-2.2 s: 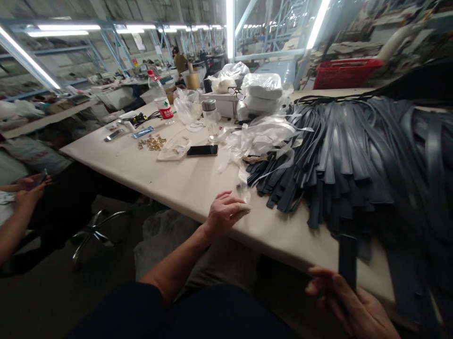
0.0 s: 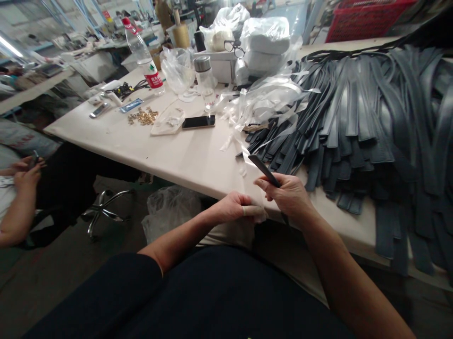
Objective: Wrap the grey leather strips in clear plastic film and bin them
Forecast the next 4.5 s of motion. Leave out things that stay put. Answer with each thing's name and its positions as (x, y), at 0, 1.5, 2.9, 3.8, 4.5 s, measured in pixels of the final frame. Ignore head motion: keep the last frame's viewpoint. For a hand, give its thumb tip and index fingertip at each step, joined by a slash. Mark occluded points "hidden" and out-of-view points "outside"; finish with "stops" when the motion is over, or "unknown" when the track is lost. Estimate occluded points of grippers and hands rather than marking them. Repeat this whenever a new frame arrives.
grey leather strip: (274, 183) (276, 211) (278, 216) (276, 214) (252, 203)
clear plastic sleeve: (252, 179) (257, 175) (256, 179) (260, 165) (226, 179)
left hand: (269, 210)/(263, 221) (258, 174)/(259, 179) (267, 179)/(264, 187) (271, 194)/(269, 197) (243, 194)/(246, 194)
right hand: (254, 179)/(255, 185) (269, 213)/(263, 229) (272, 221)/(266, 237) (267, 216)/(266, 237) (274, 226)/(277, 240)

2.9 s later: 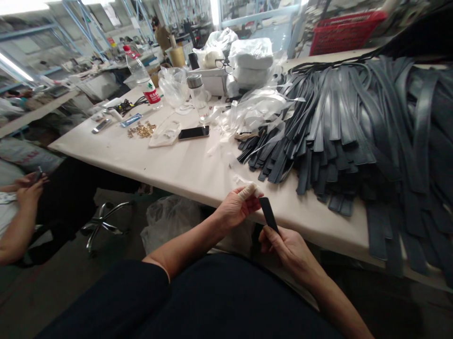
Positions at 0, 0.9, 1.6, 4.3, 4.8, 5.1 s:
grey leather strip: (270, 220) (267, 219) (245, 208) hidden (244, 210) (206, 191)
clear plastic sleeve: (246, 185) (249, 171) (218, 186) hidden (232, 202) (208, 195)
left hand: (255, 184)/(255, 193) (259, 199)/(260, 202) (233, 199)/(238, 200) unknown
right hand: (264, 225)/(260, 243) (259, 221)/(260, 242) (267, 231)/(272, 246) unknown

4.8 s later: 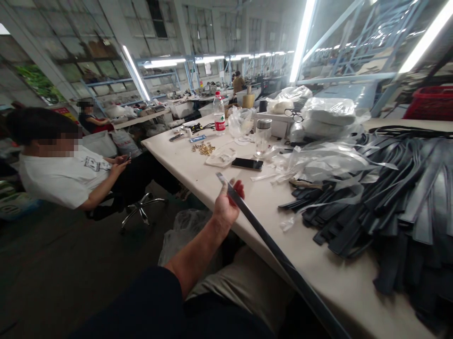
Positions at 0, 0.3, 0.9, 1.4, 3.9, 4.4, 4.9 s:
grey leather strip: (290, 270) (256, 228) outside outside hidden hidden hidden
clear plastic sleeve: (276, 252) (257, 234) outside outside hidden hidden hidden
clear plastic sleeve: hidden hidden hidden hidden (340, 203) (339, 223) (341, 230)
left hand: (228, 183)/(236, 180) (261, 196)/(272, 198) outside outside (304, 215)/(305, 209) (327, 250)/(326, 255) (323, 276)/(324, 278)

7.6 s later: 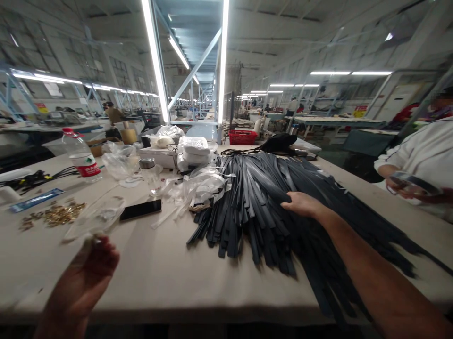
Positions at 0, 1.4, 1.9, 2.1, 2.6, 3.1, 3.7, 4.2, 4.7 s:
clear plastic sleeve: (98, 237) (220, 248) (221, 230) (206, 231) (221, 285) (172, 273) (170, 278) (175, 282) (179, 281)
bunch of grey leather strips: (277, 194) (291, 280) (279, 311) (264, 289) (240, 309) (265, 269) (282, 287) (279, 278) (297, 306)
grey leather strip: hidden hidden hidden hidden hidden (219, 292) (229, 314) (231, 293) (220, 310)
left hand: (105, 250)/(110, 239) (243, 267)/(246, 265) (230, 230)/(233, 231) (220, 230)/(221, 229) (240, 294)/(242, 287) (172, 271)/(177, 268) (178, 266)/(183, 275) (183, 273)/(188, 282) (185, 268)/(191, 276)
right hand: (282, 205)/(285, 199) (264, 249)/(268, 254) unknown

